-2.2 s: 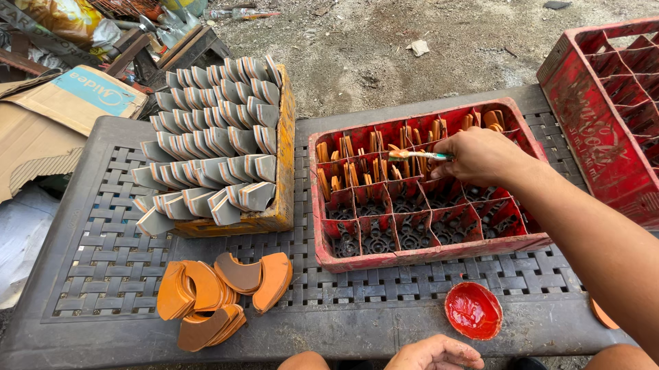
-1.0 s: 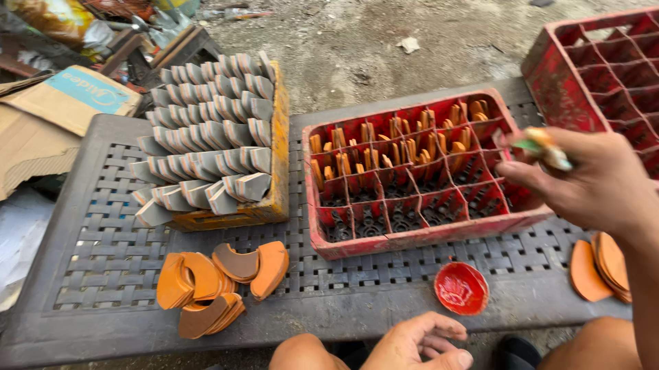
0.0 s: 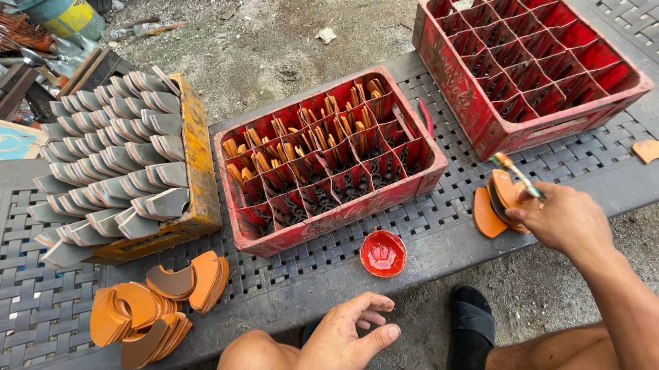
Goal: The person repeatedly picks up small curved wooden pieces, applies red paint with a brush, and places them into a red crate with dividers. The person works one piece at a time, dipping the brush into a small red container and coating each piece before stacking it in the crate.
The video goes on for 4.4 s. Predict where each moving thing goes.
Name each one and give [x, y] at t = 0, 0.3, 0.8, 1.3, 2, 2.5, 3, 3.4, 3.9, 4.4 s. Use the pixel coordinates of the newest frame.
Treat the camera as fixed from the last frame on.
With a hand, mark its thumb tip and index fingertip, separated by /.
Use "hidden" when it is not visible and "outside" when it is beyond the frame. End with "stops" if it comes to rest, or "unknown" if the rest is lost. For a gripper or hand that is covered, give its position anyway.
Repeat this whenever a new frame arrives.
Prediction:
green and white toothbrush: [521, 178] [444, 257] [407, 265] [428, 240] [421, 255] [394, 267] [387, 272] [435, 240] [410, 287] [481, 312]
small stack of orange curved pieces: [512, 197] [407, 275] [383, 279] [384, 279] [333, 286] [358, 300] [359, 300] [358, 301] [349, 298] [342, 298]
left hand: [394, 332]/[390, 307] [402, 302]/[411, 277] [376, 283]/[380, 279] [387, 311]/[377, 292] [337, 321]/[327, 296] [348, 335]/[350, 313] [351, 337]/[351, 315] [351, 337]/[350, 316] [353, 327]/[344, 308] [341, 328]/[335, 308]
right hand: [510, 215]/[528, 201] [417, 299]/[418, 265] [395, 280]/[396, 281] [393, 271]/[383, 239] [435, 277]/[435, 249] [425, 274]/[409, 266] [419, 283]/[398, 266] [439, 260]/[440, 226] [421, 302]/[410, 284] [504, 300]/[481, 298]

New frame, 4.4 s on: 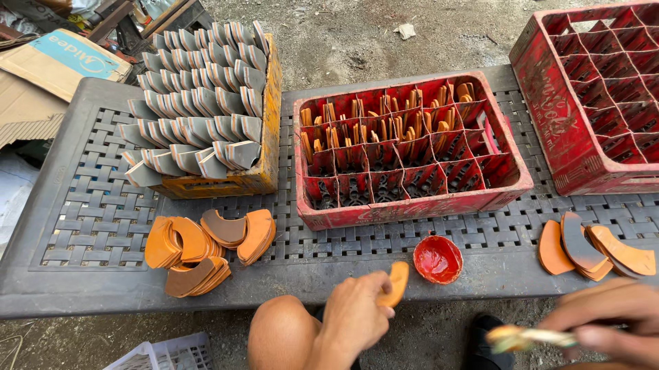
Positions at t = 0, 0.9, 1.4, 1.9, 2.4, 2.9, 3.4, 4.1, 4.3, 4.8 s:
green and white toothbrush: [546, 337] [455, 237] [458, 257] [454, 260] [477, 217] [456, 281] [453, 285] [465, 224] [527, 225] [429, 281]
small stack of orange curved pieces: [395, 284] [405, 258] [409, 259] [413, 265] [412, 266] [417, 268] [418, 267] [408, 264] [402, 258] [405, 251]
left hand: [386, 312]/[384, 292] [389, 282]/[389, 252] [394, 287]/[395, 252] [396, 297]/[402, 259] [394, 301]/[398, 261] [393, 293]/[405, 261] [399, 292]/[405, 259] [391, 299]/[396, 259] [416, 300]/[399, 259] [401, 281]/[375, 225]
right hand: [579, 332]/[548, 323] [463, 258]/[459, 234] [462, 275]/[454, 251] [473, 278]/[463, 252] [484, 238]/[483, 216] [481, 295]/[460, 273] [481, 294]/[463, 272] [480, 251]/[476, 226] [525, 241]/[532, 220] [453, 299]/[439, 277]

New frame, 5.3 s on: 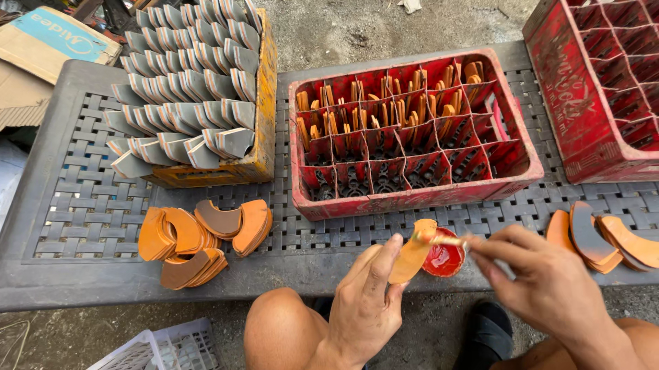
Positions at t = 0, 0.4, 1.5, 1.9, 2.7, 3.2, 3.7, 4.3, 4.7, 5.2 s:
green and white toothbrush: [457, 242] [479, 222] [447, 273] [488, 226] [466, 264] [453, 254] [453, 271] [473, 278] [496, 326] [465, 284]
small stack of orange curved pieces: [412, 253] [424, 261] [411, 251] [415, 254] [408, 262] [397, 263] [418, 262] [408, 258] [403, 256] [421, 286]
left hand: [404, 282]/[396, 236] [401, 289]/[408, 238] [407, 283]/[375, 225] [408, 287]/[380, 227] [420, 287]/[420, 251] [404, 276]/[405, 264] [428, 272]/[426, 260] [413, 264]/[417, 257] [413, 262]/[412, 255] [413, 297]/[440, 287]
right hand: [474, 262]/[469, 243] [495, 248]/[488, 231] [468, 290]/[451, 271] [498, 263]/[492, 222] [434, 297]/[456, 219] [478, 272]/[475, 260] [474, 280]/[471, 266] [489, 292]/[485, 279] [534, 328]/[522, 324] [485, 305]/[465, 282]

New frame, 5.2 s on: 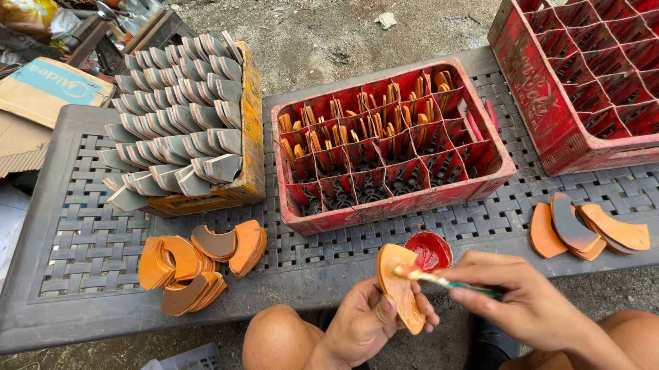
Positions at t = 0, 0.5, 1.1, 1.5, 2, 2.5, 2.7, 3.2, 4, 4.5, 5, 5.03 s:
green and white toothbrush: [443, 282] [435, 237] [430, 241] [436, 243] [464, 232] [417, 268] [441, 230] [428, 266] [431, 263] [459, 217] [435, 258] [436, 257]
small stack of orange curved pieces: [398, 287] [394, 285] [395, 289] [388, 282] [379, 257] [388, 248] [395, 252] [400, 259] [386, 251] [392, 256] [367, 253] [365, 252]
left hand: [390, 297]/[417, 286] [386, 305]/[414, 294] [390, 310]/[417, 295] [379, 302]/[408, 285] [388, 279]/[372, 253] [380, 272]/[369, 243] [384, 276]/[376, 247] [388, 282]/[383, 254] [383, 275]/[368, 248] [385, 281]/[372, 255] [365, 276]/[379, 239] [364, 275]/[377, 239]
right hand: [463, 300]/[443, 280] [460, 261]/[445, 235] [456, 263]/[445, 239] [459, 266]/[446, 240] [480, 253]/[474, 227] [438, 287]/[424, 264] [461, 249]/[453, 228] [452, 282]/[434, 259] [454, 283]/[438, 255] [456, 244]/[462, 213] [385, 294]/[396, 258] [388, 293]/[397, 256]

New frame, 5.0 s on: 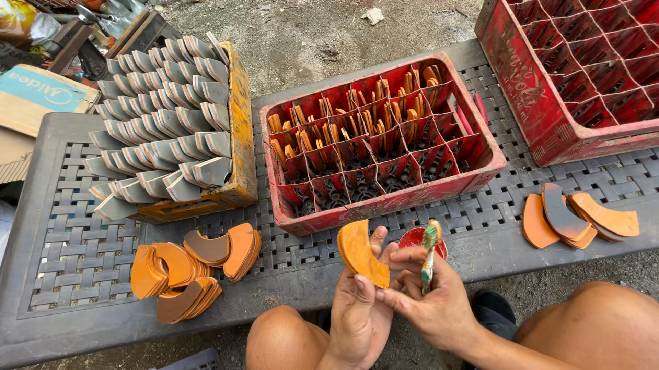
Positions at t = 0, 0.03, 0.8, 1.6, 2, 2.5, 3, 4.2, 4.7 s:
green and white toothbrush: [428, 257] [430, 256] [473, 207] [429, 61] [421, 80] [424, 72] [427, 89] [555, 189] [586, 183]
small stack of orange curved pieces: [360, 256] [359, 255] [365, 216] [426, 74] [426, 86] [427, 76] stops
small stack of orange curved pieces with a dark face: [562, 214] [562, 214] [562, 214] [562, 214] [562, 214] [562, 214] [562, 214] [568, 206] [567, 196]
left hand: [359, 280]/[371, 241] [357, 278]/[370, 241] [355, 294]/[371, 233] [417, 306]/[420, 288] [418, 305]/[420, 290] [419, 305]/[420, 291] [420, 303]/[422, 291] [431, 325]/[428, 301] [438, 320]/[434, 300]
right hand: [380, 296]/[390, 259] [383, 295]/[391, 256] [407, 228]/[403, 203] [427, 94]/[429, 87] [429, 105]/[433, 98] [434, 100]/[432, 96] [440, 101]/[433, 96] [550, 221]/[567, 206] [561, 222]/[582, 208]

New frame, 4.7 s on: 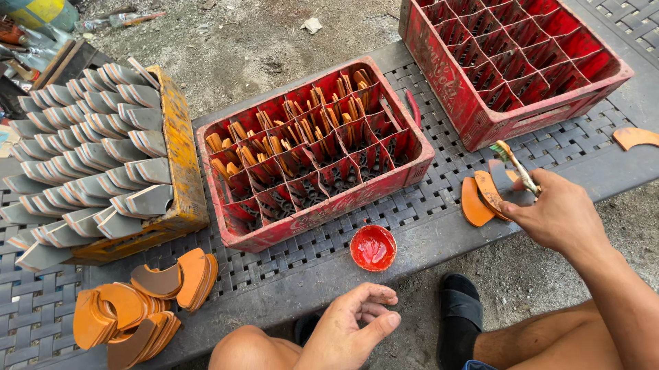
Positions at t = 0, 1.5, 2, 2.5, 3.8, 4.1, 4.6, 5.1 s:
green and white toothbrush: [520, 170] [406, 226] [395, 227] [390, 246] [420, 257] [462, 230] [426, 266] [432, 261]
small stack of orange curved pieces with a dark face: [507, 183] [382, 262] [377, 265] [357, 286] [359, 285] [366, 287] [325, 266] [350, 268]
left hand: [396, 319]/[394, 299] [388, 297]/[368, 274] [382, 303]/[365, 275] [350, 317]/[344, 298] [363, 315]/[351, 291] [367, 315]/[357, 291] [334, 290]/[316, 276] [333, 291]/[336, 266]
right hand: [503, 208]/[520, 193] [380, 257]/[375, 224] [387, 262]/[379, 223] [416, 258]/[410, 250] [436, 255]/[429, 247] [483, 227]/[459, 228] [439, 280]/[430, 265] [456, 276]/[439, 258]

